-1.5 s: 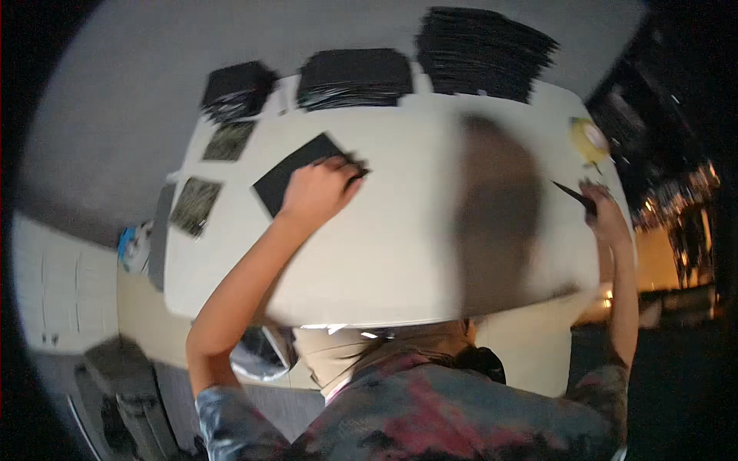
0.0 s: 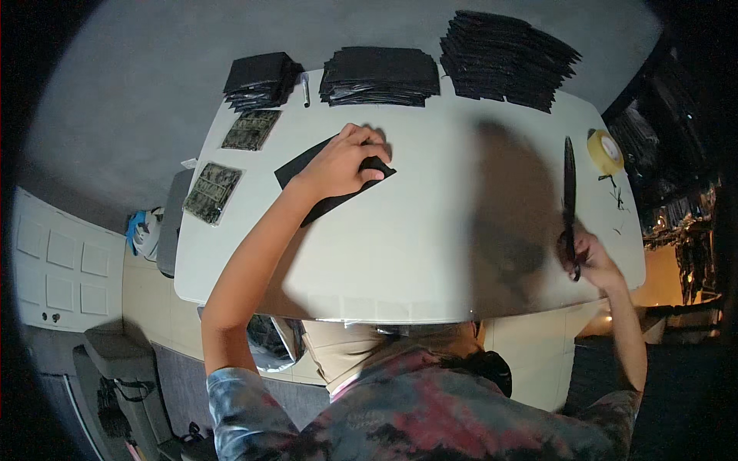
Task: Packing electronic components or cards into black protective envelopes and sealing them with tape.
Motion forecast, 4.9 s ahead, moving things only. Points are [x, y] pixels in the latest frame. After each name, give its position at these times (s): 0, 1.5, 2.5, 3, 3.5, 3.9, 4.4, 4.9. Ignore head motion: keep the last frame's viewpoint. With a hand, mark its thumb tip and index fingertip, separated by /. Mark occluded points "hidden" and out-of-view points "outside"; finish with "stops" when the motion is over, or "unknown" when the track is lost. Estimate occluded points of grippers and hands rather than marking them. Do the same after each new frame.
black scissors: [570, 213] [435, 223] [474, 195] [502, 179] [524, 147] stops
small black plastic scrap: hidden hidden [389, 183] [400, 161] [479, 190] [545, 220] hidden hidden
left hand: [382, 178]/[386, 160] [382, 191]/[377, 187] [376, 186]/[371, 180] [412, 163]/[412, 156] [473, 197]/[464, 208] [489, 225]/[506, 228] [308, 194]/[311, 171] [239, 187]/[230, 176]
right hand: [563, 266]/[563, 252] [444, 236]/[453, 266] [504, 188]/[495, 229] [516, 212]/[526, 212] [480, 215]/[478, 197] [528, 213]/[528, 209] [619, 186]/[630, 194] [406, 163]/[398, 155]

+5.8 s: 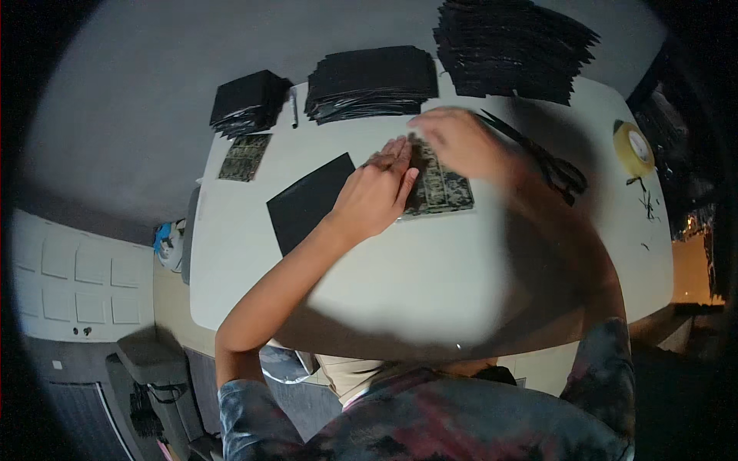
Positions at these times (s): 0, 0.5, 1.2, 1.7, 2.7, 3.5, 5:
black plastic envelope: [314, 205] [314, 205] [314, 205] [314, 205] [314, 205] [328, 180] [329, 170]
green patterned plastic packet: [429, 182] [421, 177] [422, 175] [414, 167] [387, 165] [404, 132] [391, 170]
left hand: [415, 176]/[407, 147] [411, 185]/[399, 142] [413, 220]/[411, 195] [414, 201]/[405, 182] [375, 173]/[347, 172] [357, 174]/[356, 160] [341, 159]/[339, 157]
right hand: [424, 133]/[416, 126] [413, 191]/[416, 141] [450, 222]/[461, 183] [461, 195]/[463, 180] [418, 171]/[416, 150] [432, 144]/[436, 127] [415, 178]/[414, 160]

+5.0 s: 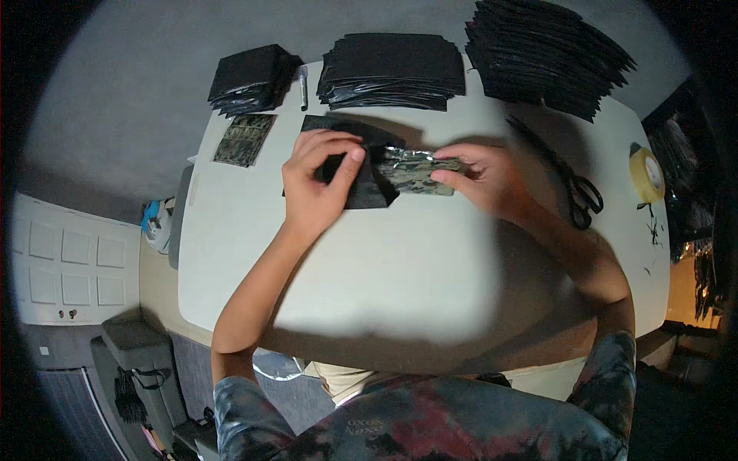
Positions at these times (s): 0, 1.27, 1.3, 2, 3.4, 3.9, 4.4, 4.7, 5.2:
black plastic envelope: [346, 165] [359, 145] [360, 142] [405, 154] [360, 81] [368, 124] [380, 147] [393, 165] [426, 195]
left hand: [359, 153]/[356, 149] [462, 150]/[459, 136] [461, 147]/[458, 133] [430, 132]/[404, 119] [383, 61]/[371, 39] [340, 56]/[340, 35] [387, 111]/[360, 89] [363, 86]/[341, 89] [379, 106]/[356, 103]
right hand: [436, 180]/[435, 159] [459, 145]/[458, 102] [457, 147]/[457, 101] [450, 155]/[462, 145] [386, 49]/[390, 1] [392, 158]/[400, 123] [414, 165]/[405, 101] [450, 188]/[430, 141] [426, 215]/[429, 165]

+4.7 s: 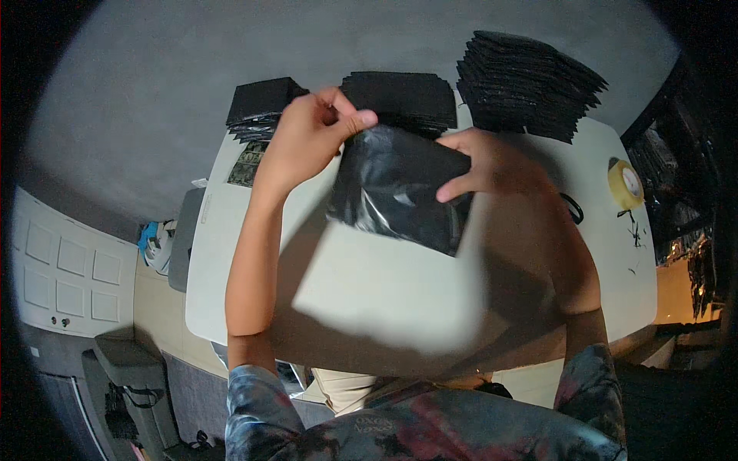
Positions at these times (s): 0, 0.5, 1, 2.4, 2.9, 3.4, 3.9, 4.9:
black plastic envelope: [398, 188] [423, 216] [416, 221] [424, 226] [381, 181] [349, 186] [372, 194] [354, 227]
left hand: [373, 122]/[354, 124] [386, 139]/[365, 136] [410, 169]/[395, 165] [377, 241]/[360, 186] [348, 170]/[357, 174] [272, 150]/[300, 157] [349, 186]/[344, 185] [332, 279]/[326, 273]
right hand: [444, 207]/[425, 169] [423, 235]/[425, 190] [409, 237]/[397, 200] [401, 192]/[407, 178] [406, 148]/[399, 132] [410, 236]/[411, 214] [397, 171]/[420, 181] [413, 273]/[427, 252]

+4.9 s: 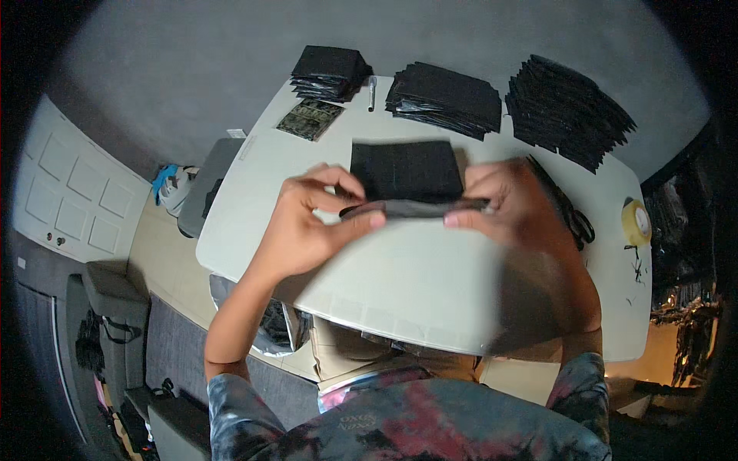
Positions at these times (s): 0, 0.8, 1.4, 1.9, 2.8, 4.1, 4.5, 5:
black plastic envelope: [408, 179] [399, 249] [398, 197] [400, 192] [400, 192] stops
left hand: [377, 220]/[373, 213] [372, 213]/[369, 203] [356, 235]/[372, 225] [373, 225]/[385, 199] [372, 219]/[353, 214] [364, 202]/[372, 181] [365, 202]/[374, 181] [385, 197]/[381, 159]
right hand: [450, 232]/[463, 219] [436, 214]/[447, 204] [435, 234]/[438, 221] [429, 224]/[444, 222] [434, 207]/[429, 187] [384, 209]/[385, 173] [389, 198]/[387, 167] [389, 197]/[388, 165]

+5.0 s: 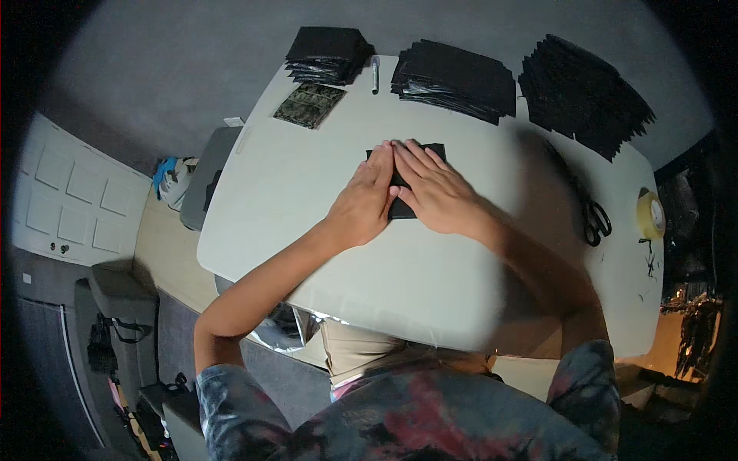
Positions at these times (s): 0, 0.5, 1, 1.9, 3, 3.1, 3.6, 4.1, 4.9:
piece of clear tape: hidden hidden hidden [281, 289] [276, 288] [276, 287] [279, 285] [281, 300] [421, 202]
left hand: [396, 188]/[390, 147] [388, 189]/[392, 157] [380, 190]/[386, 160] [273, 309]/[295, 301] [279, 304]/[268, 291] [276, 300]/[270, 291] [272, 294]/[278, 295] [265, 292]/[267, 297] [407, 185]/[401, 191]
right hand: [400, 187]/[398, 152] [417, 186]/[406, 150] [420, 192]/[407, 175] [438, 180]/[432, 179] [436, 180]/[430, 178] [436, 180]/[430, 179] [434, 183]/[431, 182] [429, 185]/[423, 181] [426, 193]/[417, 171]

